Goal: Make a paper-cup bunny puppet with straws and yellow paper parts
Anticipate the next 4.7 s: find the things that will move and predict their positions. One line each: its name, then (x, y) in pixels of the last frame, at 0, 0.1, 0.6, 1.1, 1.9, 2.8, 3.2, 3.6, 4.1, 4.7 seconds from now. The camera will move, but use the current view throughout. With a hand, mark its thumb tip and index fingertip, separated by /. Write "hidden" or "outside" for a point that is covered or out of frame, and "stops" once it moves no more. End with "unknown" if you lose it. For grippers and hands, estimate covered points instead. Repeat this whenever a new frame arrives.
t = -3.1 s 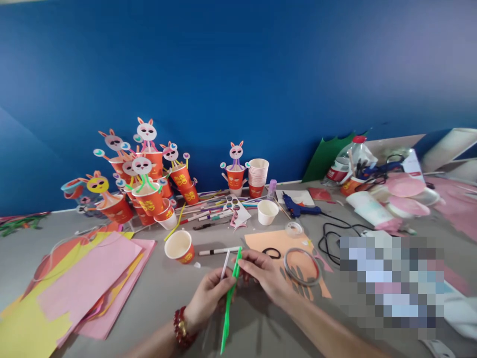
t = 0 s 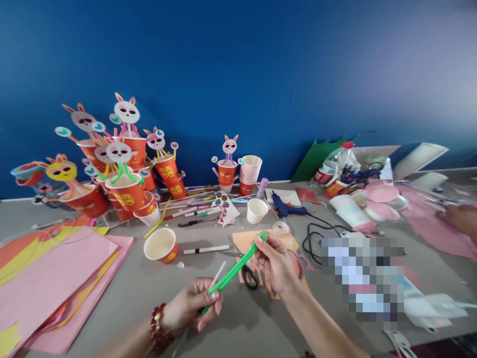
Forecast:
green straws: (234, 271) (233, 274) (222, 300) (215, 309) (219, 306) (216, 311) (211, 314) (209, 314) (207, 315) (208, 318)
white straw: (206, 294) (208, 294) (197, 293) (203, 291) (205, 291) (203, 297) (201, 300) (201, 298) (205, 294) (207, 296)
black-handled scissors: (247, 271) (247, 271) (247, 271) (247, 271) (247, 271) (242, 269) (244, 264) (250, 266) (245, 300) (248, 297)
left hand: (221, 290)/(219, 313) (219, 289)/(222, 314) (207, 264)/(217, 279) (224, 281)/(219, 287) (227, 282)/(228, 292) (227, 282)/(226, 291) (227, 285)/(225, 296) (226, 287)/(224, 297) (226, 288)/(226, 297) (230, 297)/(226, 307)

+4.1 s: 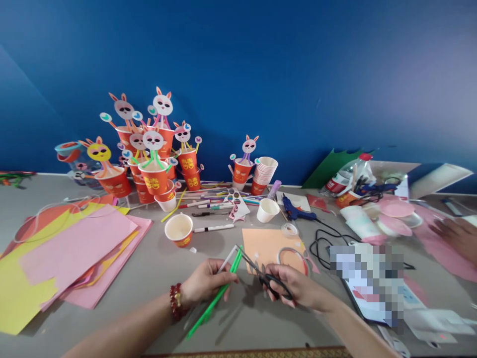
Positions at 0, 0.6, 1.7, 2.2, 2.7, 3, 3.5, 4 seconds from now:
green straws: (219, 294) (220, 297) (220, 299) (220, 300) (219, 299) (220, 294) (220, 280) (214, 264)
white straw: (218, 276) (220, 278) (222, 279) (221, 280) (218, 278) (213, 278) (206, 273) (197, 265)
black-handled scissors: (265, 278) (265, 279) (266, 281) (272, 285) (265, 259) (250, 253) (240, 261) (240, 261)
left hand: (238, 273)/(236, 283) (242, 281)/(236, 290) (241, 285)/(236, 295) (242, 287)/(235, 296) (241, 281)/(236, 291) (236, 269)/(234, 280) (228, 256)/(228, 266) (216, 241)/(219, 247)
right hand: (266, 280)/(271, 285) (264, 288)/(273, 285) (264, 292)/(276, 287) (264, 295)/(280, 288) (260, 267)/(270, 269) (255, 259)/(255, 253) (231, 251)/(233, 252) (209, 277)/(216, 285)

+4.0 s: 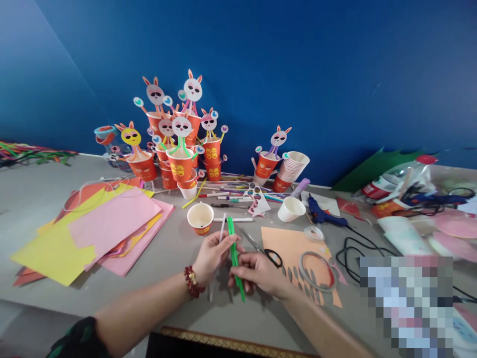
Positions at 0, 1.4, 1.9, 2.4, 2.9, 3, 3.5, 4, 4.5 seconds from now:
green straws: (235, 257) (239, 250) (240, 252) (239, 250) (244, 259) (244, 261) (244, 261) (245, 260) (244, 255)
white straw: (218, 255) (221, 257) (221, 260) (220, 254) (226, 259) stops
black-handled scissors: (264, 255) (265, 257) (271, 255) (297, 301) (273, 306) (271, 305) (271, 306) (275, 305) (277, 301)
left hand: (238, 234)/(239, 240) (245, 242)/(243, 250) (246, 246)/(245, 253) (244, 241)/(243, 250) (251, 255)/(248, 263) stops
right hand: (229, 269)/(235, 277) (268, 256)/(273, 263) (278, 263)/(281, 263) (293, 313)/(303, 305) (273, 323)/(283, 317) (273, 322)/(283, 316) (271, 323)/(283, 315) (273, 324)/(287, 308) (273, 319)/(291, 303)

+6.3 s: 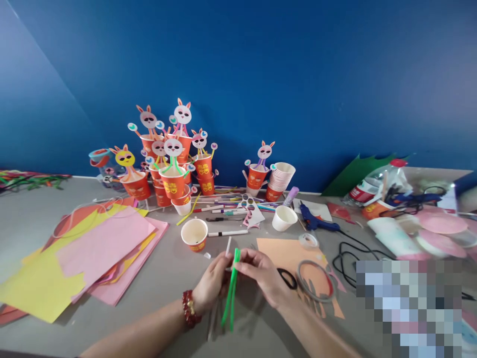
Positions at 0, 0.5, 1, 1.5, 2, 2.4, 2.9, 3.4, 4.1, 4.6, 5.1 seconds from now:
white straw: (222, 278) (228, 279) (229, 273) (231, 275) (231, 284) (229, 293) (231, 293) (230, 292) stops
left hand: (229, 250)/(233, 266) (239, 263)/(242, 268) (240, 266)/(241, 272) (240, 265)/(242, 277) (243, 268)/(244, 279) (245, 269)/(244, 276) (245, 271)/(247, 280) (242, 269)/(244, 279) (246, 273)/(245, 277) (243, 267)/(247, 277) (244, 266)/(244, 280)
right hand: (234, 263)/(240, 266) (231, 263)/(237, 267) (238, 256)/(240, 260) (241, 253)/(238, 256) (239, 256)/(242, 265) (239, 254)/(240, 264) (246, 249)/(240, 258) (238, 258)/(232, 262) (238, 255)/(233, 262) (237, 255)/(235, 262) (238, 255)/(233, 258)

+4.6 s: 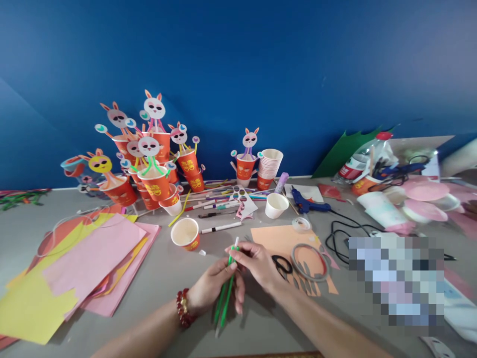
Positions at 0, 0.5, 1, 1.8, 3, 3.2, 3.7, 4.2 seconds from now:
green straws: (227, 286) (226, 282) (226, 280) (226, 279) (218, 264) stops
white straw: (227, 284) (226, 284) (227, 278) (226, 275) (219, 265) (221, 270) (222, 269) (219, 267)
small clear tape roll: (301, 225) (301, 225) (301, 225) (302, 223) (240, 256) (241, 257) (242, 263) (237, 257)
left hand: (237, 261)/(242, 270) (238, 260)/(240, 273) (236, 258)/(237, 271) (233, 257)/(237, 268) (223, 242)/(229, 253) (223, 242)/(229, 254) (226, 249)/(232, 260) (222, 245)/(228, 255)
right hand: (230, 251)/(229, 257) (231, 250)/(227, 253) (232, 246)/(229, 249) (309, 231)/(302, 229) (246, 245)/(242, 256) (246, 256)/(240, 259) (246, 254)/(246, 268) (241, 268)/(241, 269)

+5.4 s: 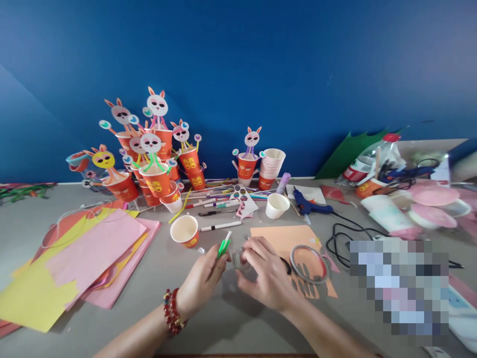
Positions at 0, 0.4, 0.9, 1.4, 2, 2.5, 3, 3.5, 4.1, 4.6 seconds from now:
green straws: (220, 256) (225, 257) (227, 259) (221, 265) (213, 265) (216, 262) (216, 262) (218, 266) (219, 273) (220, 268)
white straw: (224, 244) (231, 248) (234, 250) (225, 255) (213, 257) (215, 265) (215, 266) (217, 268) (219, 275) (218, 274)
small clear tape roll: (240, 260) (243, 262) (242, 264) (241, 265) (238, 270) (239, 269) (243, 270) (252, 278) (259, 291) (257, 295)
left hand: (227, 256)/(227, 264) (228, 261)/(227, 266) (227, 262)/(228, 267) (228, 266)/(224, 278) (220, 261)/(217, 278) (225, 260)/(221, 275) (221, 251)/(228, 265) (222, 252)/(231, 264) (229, 257)/(236, 270) (227, 259)/(235, 273)
right hand: (242, 268)/(245, 269) (242, 267)/(244, 268) (241, 270)/(242, 270) (238, 267)/(252, 272) (233, 270)/(248, 274) (235, 277)/(233, 264) (244, 261)/(247, 266) (250, 265)/(254, 269) (247, 272)/(255, 274) (242, 272)/(248, 275)

